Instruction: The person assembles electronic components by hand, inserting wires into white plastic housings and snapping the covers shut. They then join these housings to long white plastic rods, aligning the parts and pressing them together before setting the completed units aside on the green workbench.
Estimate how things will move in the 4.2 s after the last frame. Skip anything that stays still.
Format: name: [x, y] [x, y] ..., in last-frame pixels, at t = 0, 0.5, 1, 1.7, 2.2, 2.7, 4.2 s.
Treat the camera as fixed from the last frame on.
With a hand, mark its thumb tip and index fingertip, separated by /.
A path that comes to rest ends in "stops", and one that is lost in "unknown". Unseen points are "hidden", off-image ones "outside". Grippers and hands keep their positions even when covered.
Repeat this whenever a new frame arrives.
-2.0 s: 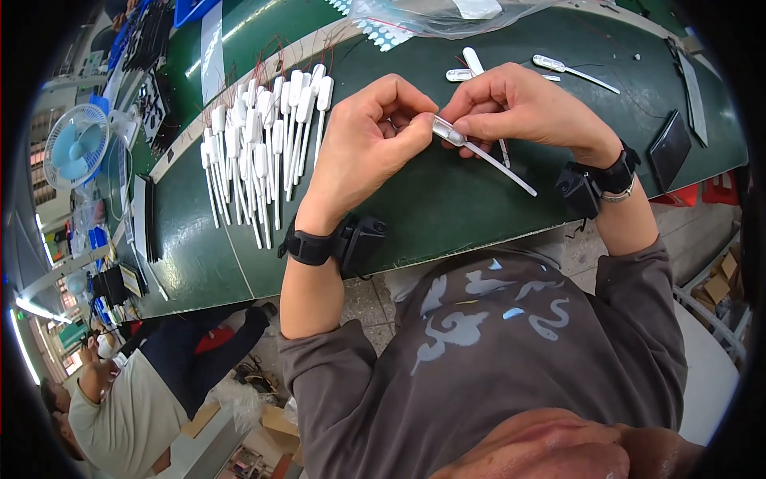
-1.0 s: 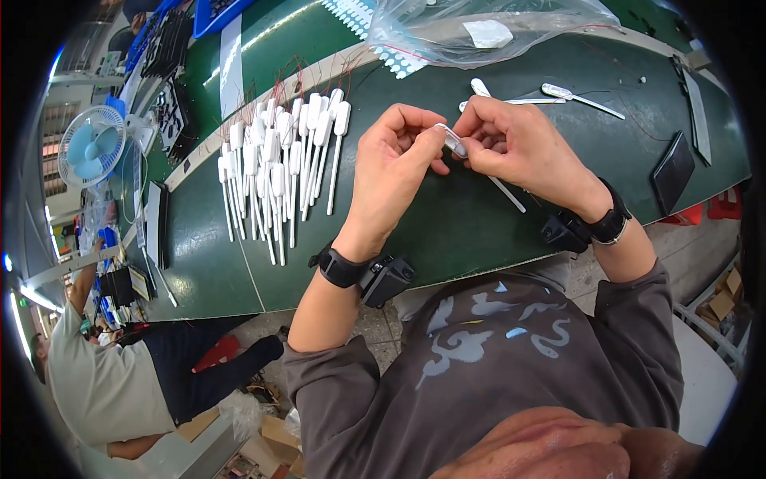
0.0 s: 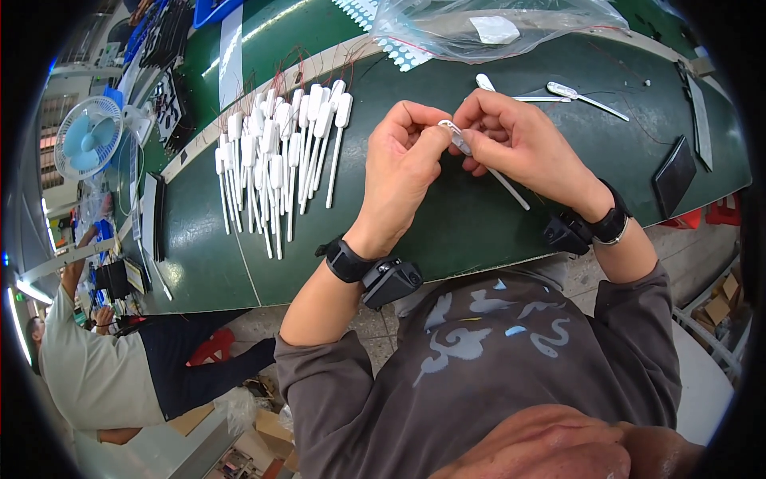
white plastic housing with long rod: [485, 163] [471, 136] [471, 132] [475, 127] [510, 151] [512, 165] [463, 156]
left hand: [447, 128]/[445, 124] [457, 127]/[454, 123] [452, 130]/[457, 120] [445, 132]/[451, 116] [468, 144]/[464, 139] [484, 141]/[480, 132] [442, 155]/[438, 151]
right hand: [464, 141]/[464, 136] [464, 128]/[470, 128] [463, 124]/[473, 129] [472, 122]/[485, 121] [486, 117]/[495, 125] [490, 127]/[494, 132] [462, 157]/[472, 155]

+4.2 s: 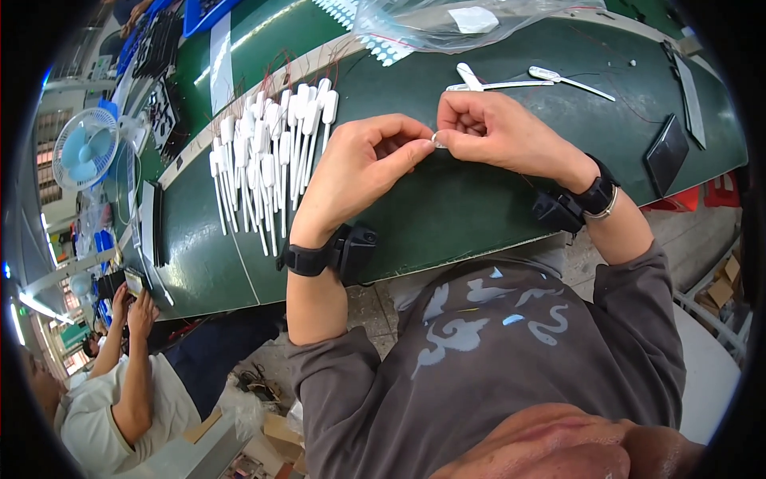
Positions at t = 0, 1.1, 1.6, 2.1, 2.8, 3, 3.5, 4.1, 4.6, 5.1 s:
white plastic housing with long rod: [446, 144] [443, 141] [454, 119] [453, 125] [453, 120] [451, 120] [475, 126] [478, 125] [495, 138] [490, 165]
thin red and black wire: hidden hidden [415, 106] [391, 94] [417, 111] hidden hidden hidden hidden hidden
left hand: [425, 144]/[422, 141] [421, 142]/[418, 140] [423, 135]/[422, 122] [427, 124]/[425, 117] [371, 96]/[374, 82] [415, 122]/[420, 109] [430, 132]/[425, 124] [430, 126]/[430, 123] [441, 119]/[432, 114] [440, 145]/[435, 151]
right hand: [445, 144]/[455, 142] [444, 141]/[457, 139] [443, 109]/[454, 114] [442, 117]/[452, 120] [443, 114]/[456, 116] [445, 115]/[458, 116] [447, 126]/[459, 120] [452, 124]/[461, 115] [456, 104]/[463, 105] [446, 135]/[457, 142]

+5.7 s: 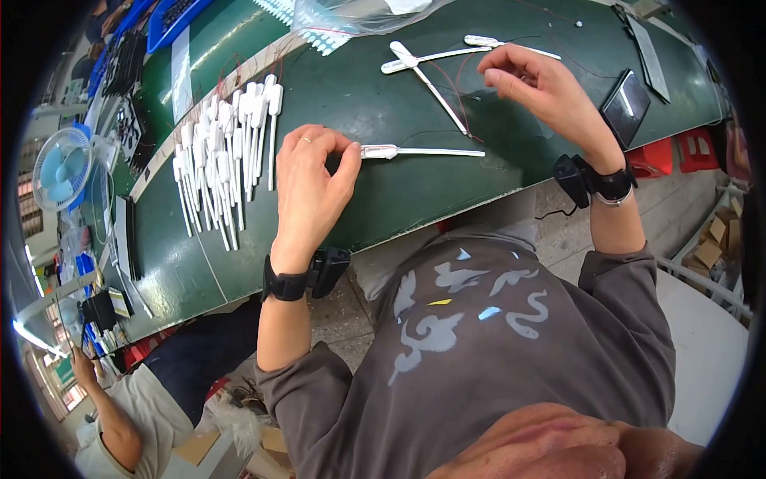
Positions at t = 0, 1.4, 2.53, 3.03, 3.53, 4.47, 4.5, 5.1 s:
thin red and black wire: [452, 89] [463, 88] [424, 128] [422, 124] [420, 121] [408, 101] stops
left hand: [354, 150]/[346, 152] [418, 60]/[422, 52] [365, 134]/[370, 126] [422, 146]/[435, 120] [391, 168]/[391, 147] [399, 166]/[400, 134] [400, 166]/[401, 128] [394, 167]/[394, 105]
right hand: [492, 77]/[488, 73] [489, 107]/[484, 100] [491, 140]/[480, 126] unknown

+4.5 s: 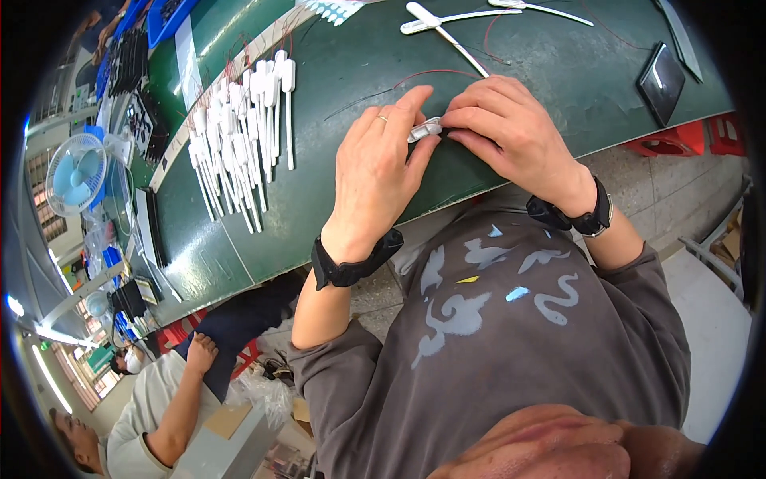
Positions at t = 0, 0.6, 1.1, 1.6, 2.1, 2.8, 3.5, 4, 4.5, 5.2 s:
left hand: [427, 140]/[426, 100] [421, 142]/[417, 76] stops

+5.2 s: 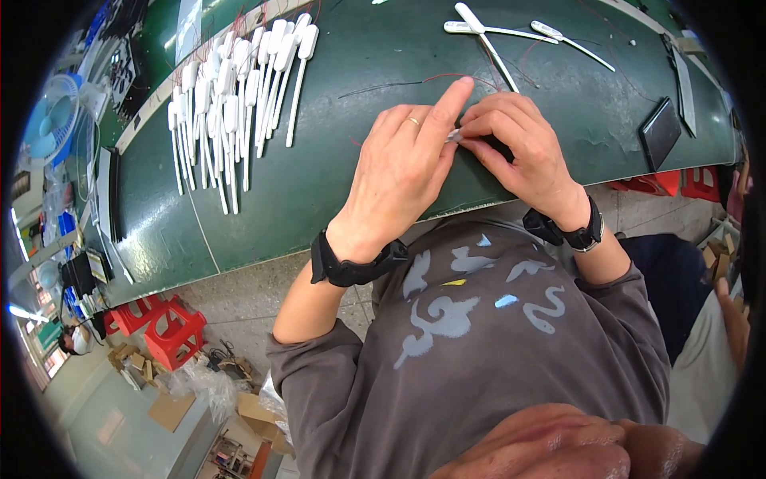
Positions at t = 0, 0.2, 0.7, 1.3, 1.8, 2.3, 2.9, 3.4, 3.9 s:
white plastic housing with long rod: [458, 134] [456, 130] [462, 91] [444, 59] [442, 61] [447, 65] [445, 65] [445, 67] [451, 64]
thin red and black wire: [455, 74] [462, 72] [484, 88] [510, 110] hidden hidden hidden hidden hidden
left hand: [440, 139]/[467, 80] [438, 137]/[458, 77] [435, 77]/[432, 45] [429, 64]/[433, 57] [429, 67]/[433, 59] [433, 70]/[436, 61] [435, 73]/[436, 63] [435, 75]/[436, 65] [421, 64]/[427, 62]
right hand: [477, 141]/[474, 131] [473, 137]/[473, 128] [463, 91]/[465, 89] [451, 62]/[448, 54] [456, 64]/[448, 48] [457, 73]/[455, 59] [459, 66]/[452, 54] [458, 70]/[455, 59] [456, 60]/[447, 49]

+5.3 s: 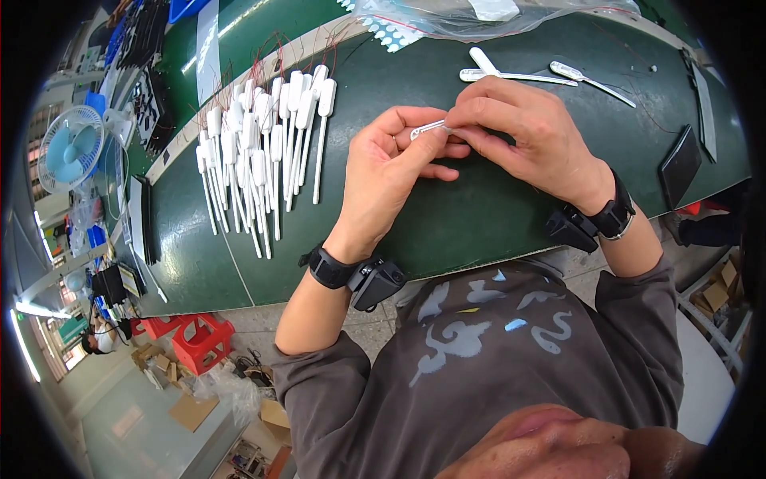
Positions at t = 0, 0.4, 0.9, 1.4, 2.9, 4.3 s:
white plastic housing with long rod: [450, 122] [452, 122] [466, 125] [466, 128] [485, 95] [506, 127]
thin red and black wire: hidden hidden hidden hidden [500, 123] [519, 167]
left hand: [438, 127]/[446, 116] [441, 127]/[446, 118] [447, 131]/[449, 122] [449, 136]/[449, 126] [421, 119]/[429, 112] [460, 147]/[473, 126]
right hand: [472, 132]/[463, 121] [473, 132]/[463, 119] [474, 133]/[466, 116] [478, 133]/[466, 116] [545, 133]/[544, 115] [543, 143]/[541, 131]

